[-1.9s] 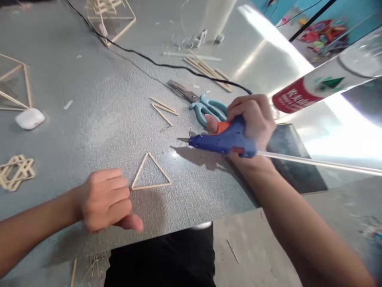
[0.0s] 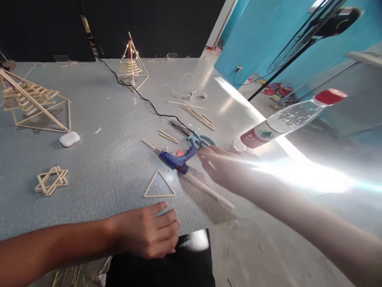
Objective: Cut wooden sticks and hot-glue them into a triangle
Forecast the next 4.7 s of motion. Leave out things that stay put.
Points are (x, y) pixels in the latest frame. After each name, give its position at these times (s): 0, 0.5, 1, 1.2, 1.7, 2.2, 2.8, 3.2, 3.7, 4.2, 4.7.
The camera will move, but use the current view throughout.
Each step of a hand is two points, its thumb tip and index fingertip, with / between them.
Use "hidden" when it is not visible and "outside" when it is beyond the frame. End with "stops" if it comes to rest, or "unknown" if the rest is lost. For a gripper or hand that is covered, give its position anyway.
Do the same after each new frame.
left hand: (172, 248)/(176, 235) (169, 235)/(172, 219) (167, 226)/(172, 207) (170, 223)/(174, 207) (170, 219)/(174, 209) (170, 219)/(174, 209) (169, 219)/(174, 209) (170, 226)/(173, 217) (152, 179)/(140, 183) (153, 180)/(143, 182) (155, 180)/(145, 179)
right hand: (204, 159)/(201, 157) (181, 195)/(178, 190) (181, 200)/(180, 191) (182, 200)/(181, 192) (182, 199)/(181, 192) (183, 199)/(180, 193) (183, 198)/(181, 192) (184, 201)/(189, 196) (189, 201)/(202, 223) (169, 210)/(170, 206) (158, 202)/(161, 182)

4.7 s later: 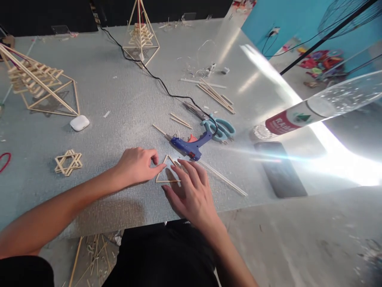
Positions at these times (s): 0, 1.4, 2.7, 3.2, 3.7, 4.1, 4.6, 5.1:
left hand: (165, 166)/(154, 164) (164, 166)/(163, 160) (165, 167)/(163, 161) (165, 167)/(163, 160) (165, 167)/(163, 160) (165, 167)/(163, 160) (166, 167)/(164, 161) (149, 138)/(145, 154)
right hand: (168, 186)/(172, 168) (168, 185)/(167, 175) (168, 185)/(167, 175) (168, 185)/(168, 174) (167, 185)/(167, 175) (168, 185)/(168, 174) (167, 185)/(167, 174) (216, 147)/(205, 135)

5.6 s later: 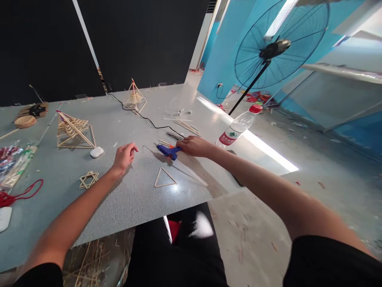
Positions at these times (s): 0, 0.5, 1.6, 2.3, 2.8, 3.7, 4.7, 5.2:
blue hot glue gun: (169, 151) (172, 120) (143, 120) (143, 133) (146, 134) (144, 148) (150, 155) (152, 157)
short wooden stick: hidden hidden (158, 125) (174, 152) (166, 146) (176, 144) stops
left hand: (136, 144)/(137, 152) (140, 147)/(140, 151) (142, 125)/(143, 135) (146, 140)/(141, 143) (149, 143)/(144, 148) (145, 155)/(139, 151) (147, 157)/(146, 150) (149, 161)/(149, 150)
right hand: (181, 149)/(177, 148) (168, 130)/(171, 134) (158, 129)/(158, 134) (181, 150)/(180, 151) (170, 147)/(173, 146) (178, 147)/(176, 149) (176, 173)/(168, 168) (174, 176)/(166, 169)

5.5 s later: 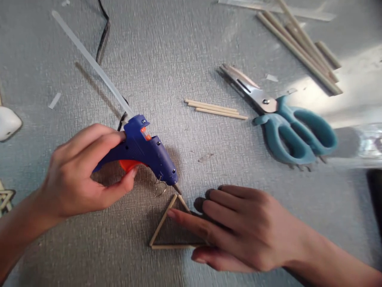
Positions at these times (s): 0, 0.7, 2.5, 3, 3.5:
blue hot glue gun: (145, 149) (145, 149) (139, 155) (139, 148) (138, 141)

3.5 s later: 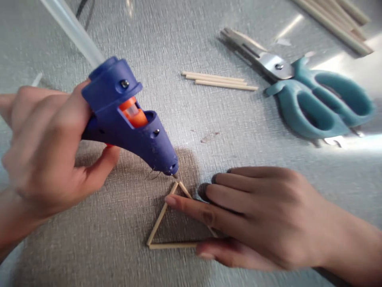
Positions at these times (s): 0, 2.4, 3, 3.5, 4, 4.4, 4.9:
blue hot glue gun: (128, 124) hidden (86, 83) (31, 112) stops
right hand: (200, 250)/(171, 197) (191, 248)/(163, 207) (189, 253)/(158, 210) (188, 256)/(157, 210) (190, 263)/(156, 218) (189, 258)/(157, 215) (187, 249)/(157, 212)

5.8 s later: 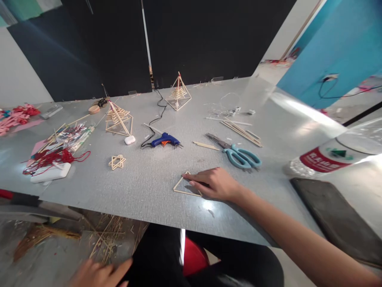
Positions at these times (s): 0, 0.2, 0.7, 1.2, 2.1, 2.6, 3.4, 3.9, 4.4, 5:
blue hot glue gun: (166, 140) (166, 140) (166, 140) (166, 140) (166, 140) (166, 140) (167, 137) (175, 139) (177, 152) (178, 152)

